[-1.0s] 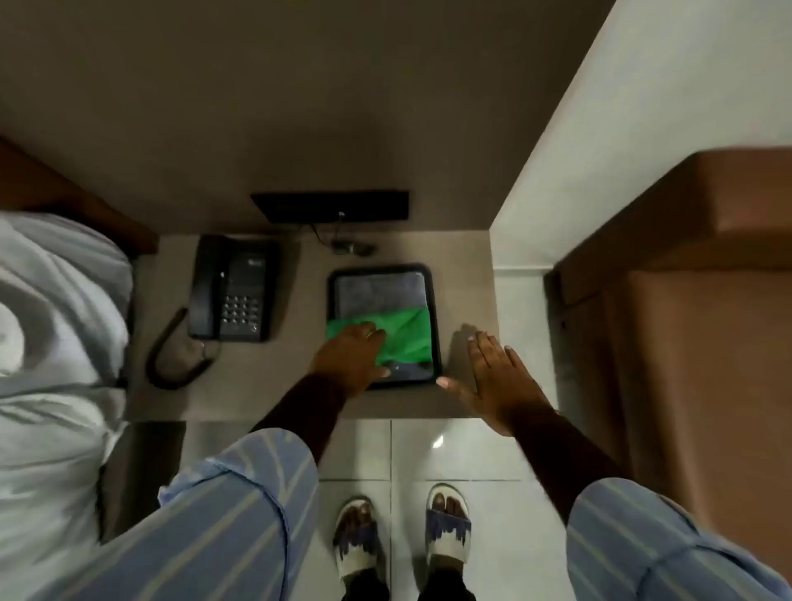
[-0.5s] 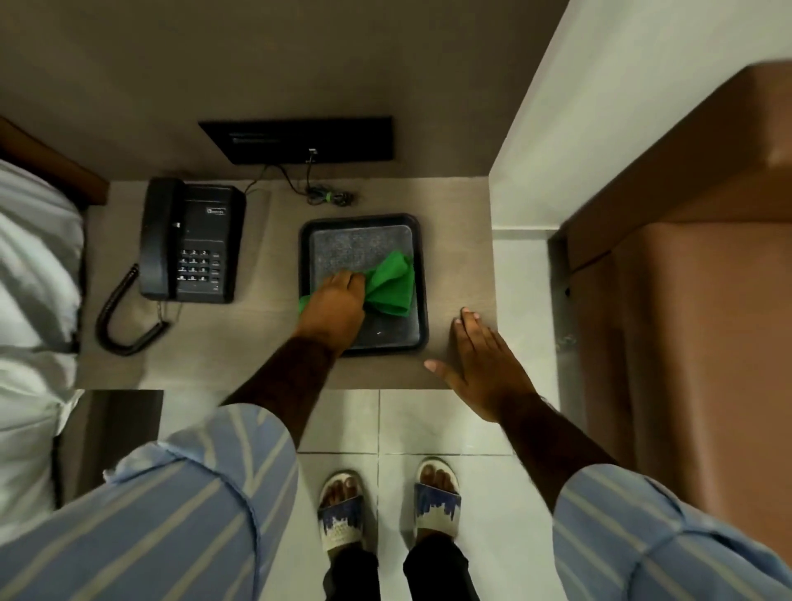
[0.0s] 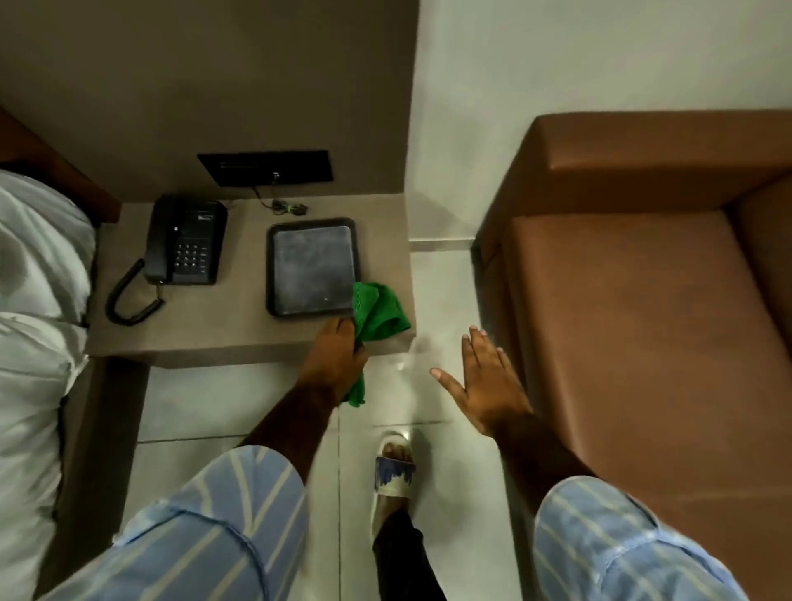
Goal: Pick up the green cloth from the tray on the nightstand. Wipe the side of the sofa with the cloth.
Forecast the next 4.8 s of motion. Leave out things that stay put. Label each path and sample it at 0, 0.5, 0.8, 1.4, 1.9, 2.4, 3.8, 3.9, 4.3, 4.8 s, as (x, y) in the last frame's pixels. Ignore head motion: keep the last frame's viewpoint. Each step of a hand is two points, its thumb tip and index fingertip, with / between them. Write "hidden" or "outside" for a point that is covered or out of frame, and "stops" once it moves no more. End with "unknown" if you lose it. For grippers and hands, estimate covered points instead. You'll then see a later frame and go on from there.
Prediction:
green cloth: (368, 325) (484, 474) (507, 501) (518, 491) (523, 527) (527, 565) (525, 559) (516, 491) (519, 484) (519, 510)
left hand: (365, 346)/(356, 333) (483, 491)/(479, 476) (510, 506)/(510, 507) (523, 499)/(519, 493) (526, 539)/(524, 531) (534, 591)/(532, 577) (534, 577)/(535, 577) (524, 508)/(523, 505) (525, 502)/(525, 501) (532, 525)/(527, 522)
right hand: (436, 368)/(469, 332) (567, 491)/(596, 447) (573, 482)/(601, 445) stops

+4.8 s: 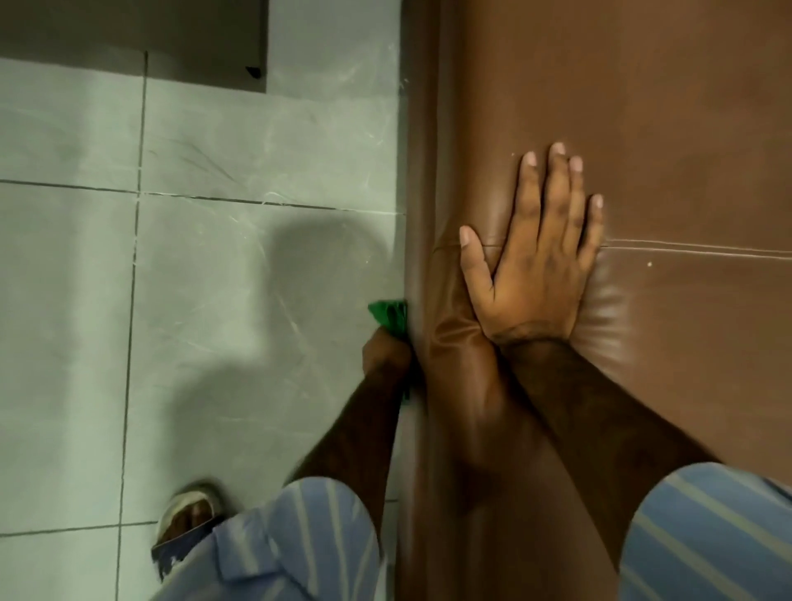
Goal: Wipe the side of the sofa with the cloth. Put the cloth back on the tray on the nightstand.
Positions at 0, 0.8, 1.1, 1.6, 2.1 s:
green cloth: (394, 322) (361, 410) (206, 328) outside outside
left hand: (407, 340)/(403, 340) (334, 456)/(344, 437) (121, 370)/(158, 348) outside outside
right hand: (473, 219)/(546, 154) (459, 216)/(541, 163) (281, 199)/(416, 157) outside outside

